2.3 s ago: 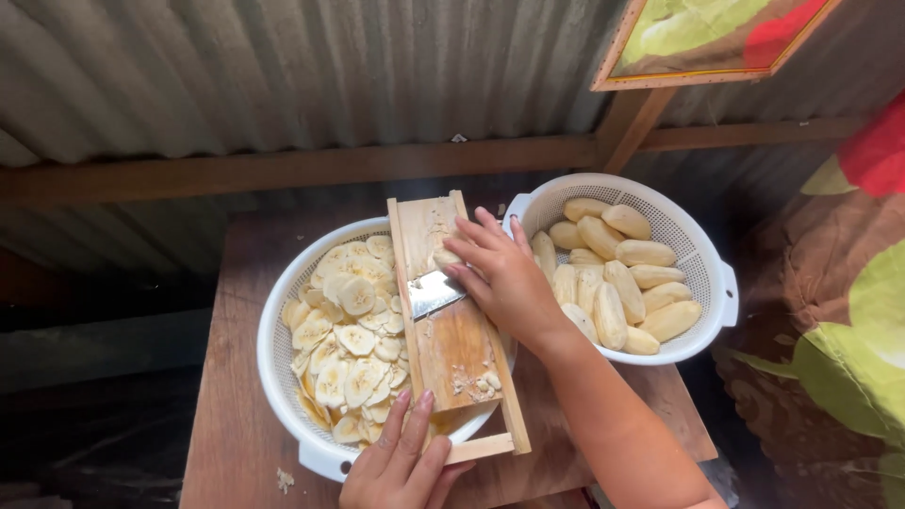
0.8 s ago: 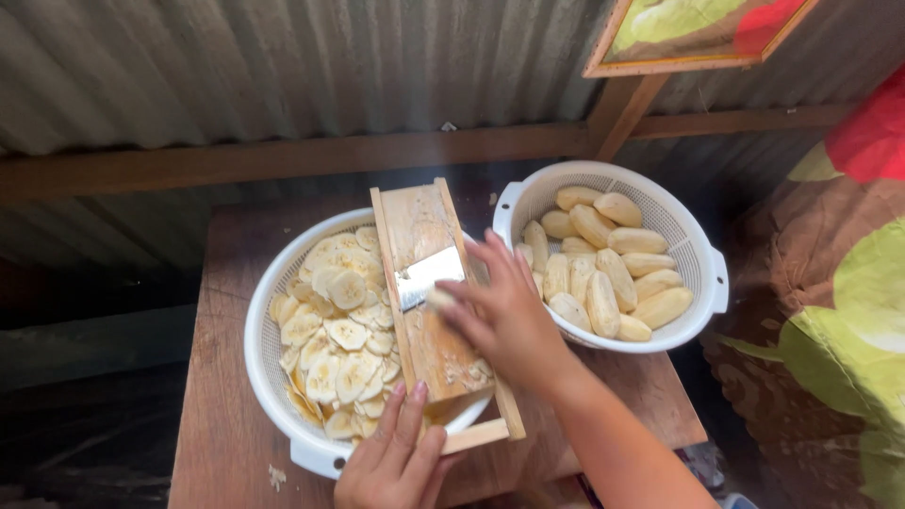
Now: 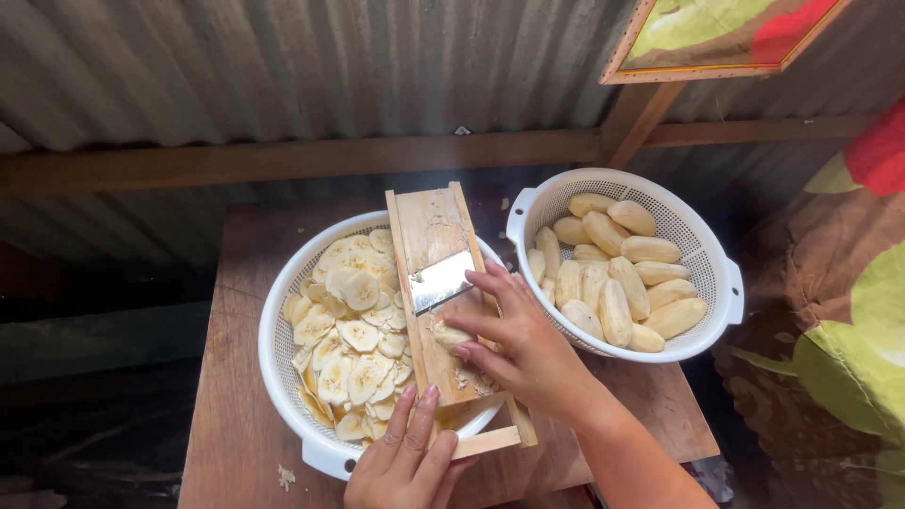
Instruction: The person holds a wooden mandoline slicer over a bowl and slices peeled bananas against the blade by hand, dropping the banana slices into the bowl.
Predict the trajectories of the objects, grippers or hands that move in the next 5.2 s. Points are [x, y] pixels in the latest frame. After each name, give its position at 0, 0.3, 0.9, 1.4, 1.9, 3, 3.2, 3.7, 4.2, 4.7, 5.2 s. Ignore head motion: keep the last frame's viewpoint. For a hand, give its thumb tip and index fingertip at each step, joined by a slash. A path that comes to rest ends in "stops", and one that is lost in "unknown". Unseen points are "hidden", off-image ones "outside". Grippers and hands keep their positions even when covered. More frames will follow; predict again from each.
small peeled banana stub: [451, 335] [449, 286] [435, 331] [439, 261] [450, 272] [431, 335] [436, 303] [443, 291] [432, 273] [434, 297] [418, 293]
right hand: [459, 349]/[447, 321] [455, 296]/[450, 269] [442, 348]/[435, 317] [438, 275]/[438, 250] [448, 285]/[447, 261] [442, 350]/[431, 321] [443, 313]/[435, 288] [451, 305]/[443, 280] [439, 287]/[433, 268] [485, 312]/[476, 300] [423, 319]/[408, 296]

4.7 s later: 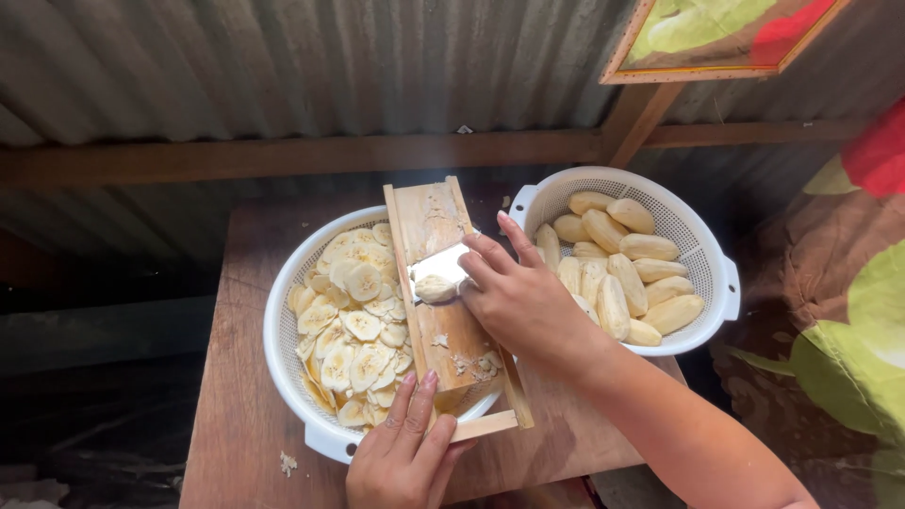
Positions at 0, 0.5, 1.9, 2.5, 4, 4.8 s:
small peeled banana stub: [436, 288] [420, 283] [434, 236] [448, 298] [439, 308] [430, 230]
right hand: [485, 304]/[477, 292] [424, 310]/[409, 286] [443, 270]/[432, 246] [451, 314]/[437, 286] [447, 326]/[432, 299] [427, 263]/[417, 239]

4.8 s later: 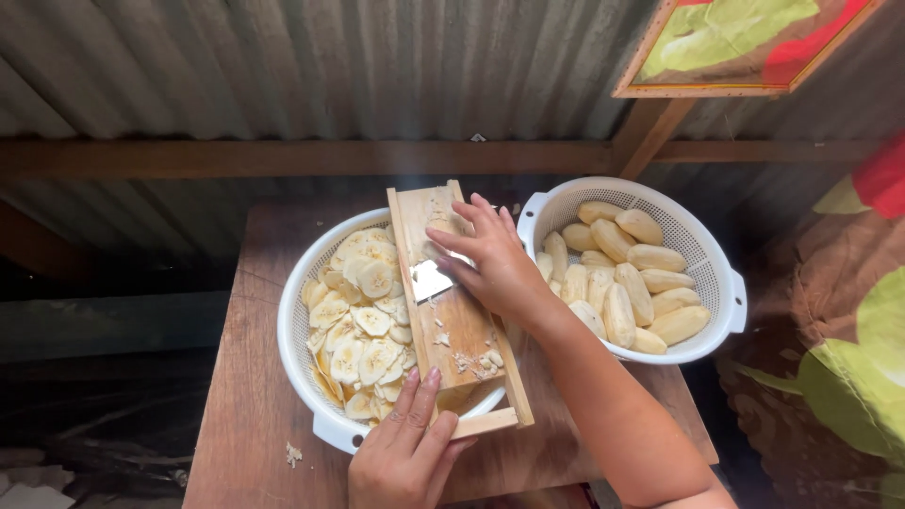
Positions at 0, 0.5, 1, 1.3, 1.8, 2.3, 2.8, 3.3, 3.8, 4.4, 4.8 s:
small peeled banana stub: [441, 230] [449, 299] [443, 253] [456, 305] [451, 265] [456, 300] [453, 270] [451, 293] [451, 277] [401, 270] hidden
right hand: [436, 263]/[428, 238] [455, 317]/[438, 292] [445, 268]/[434, 248] [460, 321]/[449, 301] [453, 276]/[445, 259] [459, 312]/[452, 296] [453, 278]/[449, 266] [454, 301]/[457, 289] [458, 287]/[456, 272] [416, 284]/[396, 270] [431, 275]/[395, 267]

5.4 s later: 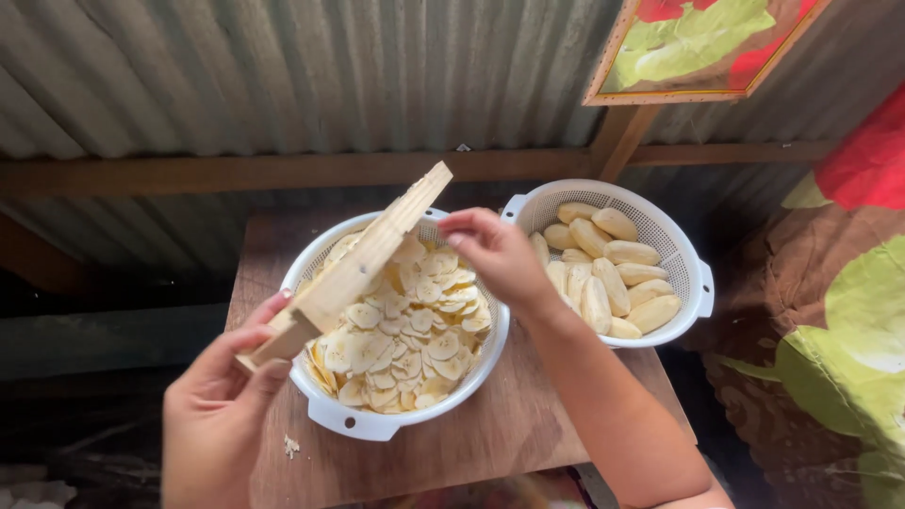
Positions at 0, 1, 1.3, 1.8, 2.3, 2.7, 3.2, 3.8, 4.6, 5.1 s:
wooden mandoline slicer: [353, 269] [342, 248] [415, 281] [425, 291] [428, 293] [431, 295] [433, 295] [431, 292] [432, 297] [435, 299]
whole peeled banana: [557, 279] [557, 279] [557, 279] [552, 247] [454, 291] [455, 269] [455, 283] [451, 300] [446, 242] [450, 231]
left hand: [285, 361]/[285, 335] [273, 389]/[264, 352] [404, 414]/[385, 386] [431, 417]/[412, 394] [438, 418]/[421, 390] [439, 423]/[421, 395] [440, 424]/[422, 397] [440, 417]/[421, 392] [442, 424]/[419, 397] [444, 426]/[420, 401]
right hand: [451, 236]/[441, 220] [499, 229]/[487, 214] [551, 266]/[564, 259] [556, 251]/[539, 220] [454, 304]/[457, 249] [453, 282]/[464, 232] [448, 299]/[463, 246] [443, 308]/[456, 255] [436, 250]/[451, 209] [439, 239]/[455, 201]

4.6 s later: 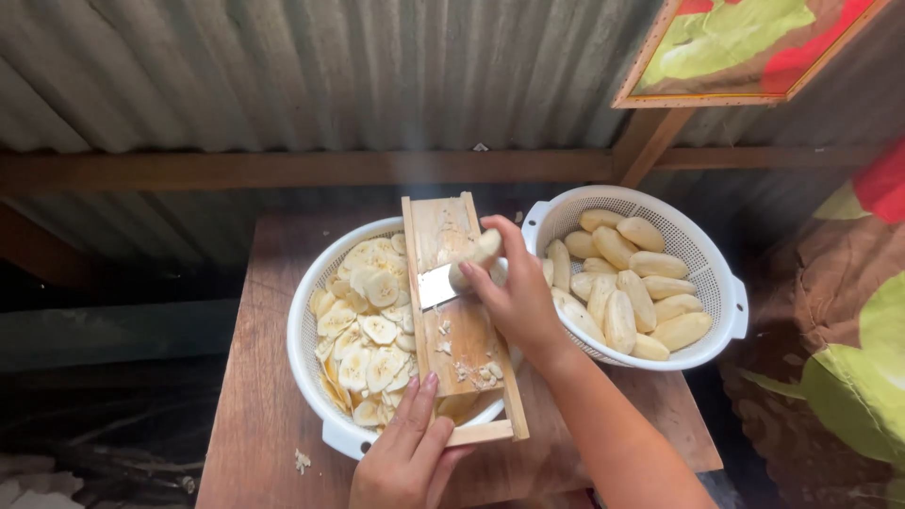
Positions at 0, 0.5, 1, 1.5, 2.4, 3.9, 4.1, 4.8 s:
whole peeled banana: [475, 259] [478, 246] [468, 251] [460, 232] [451, 256] [470, 299] [457, 243] [461, 297]
right hand: [464, 267]/[481, 223] [466, 254]/[485, 214] [455, 255]/[474, 216] [445, 233]/[471, 200] [449, 265]/[457, 247] [471, 313]/[480, 297] [450, 251]/[457, 235] [465, 312]/[472, 291]

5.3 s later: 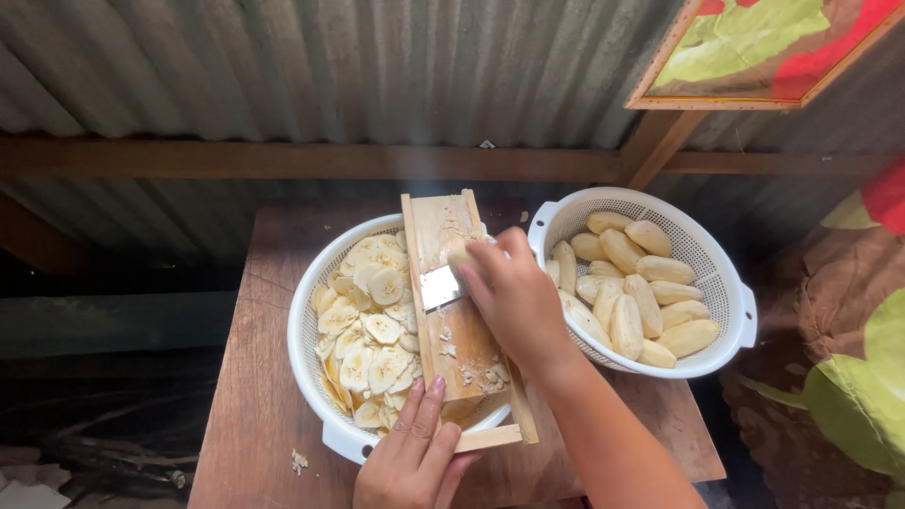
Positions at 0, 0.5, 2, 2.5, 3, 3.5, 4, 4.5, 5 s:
whole peeled banana: [462, 254] [456, 249] [468, 288] [468, 313] [474, 346] [465, 334] [467, 323] [464, 304] [460, 278]
right hand: [460, 271]/[469, 249] [447, 255]/[459, 234] [472, 301]/[479, 280] [472, 332]/[481, 307] [478, 358]/[485, 329] [470, 351]/[479, 326] [480, 345]/[483, 324] [471, 320]/[475, 301] [461, 287]/[469, 278]

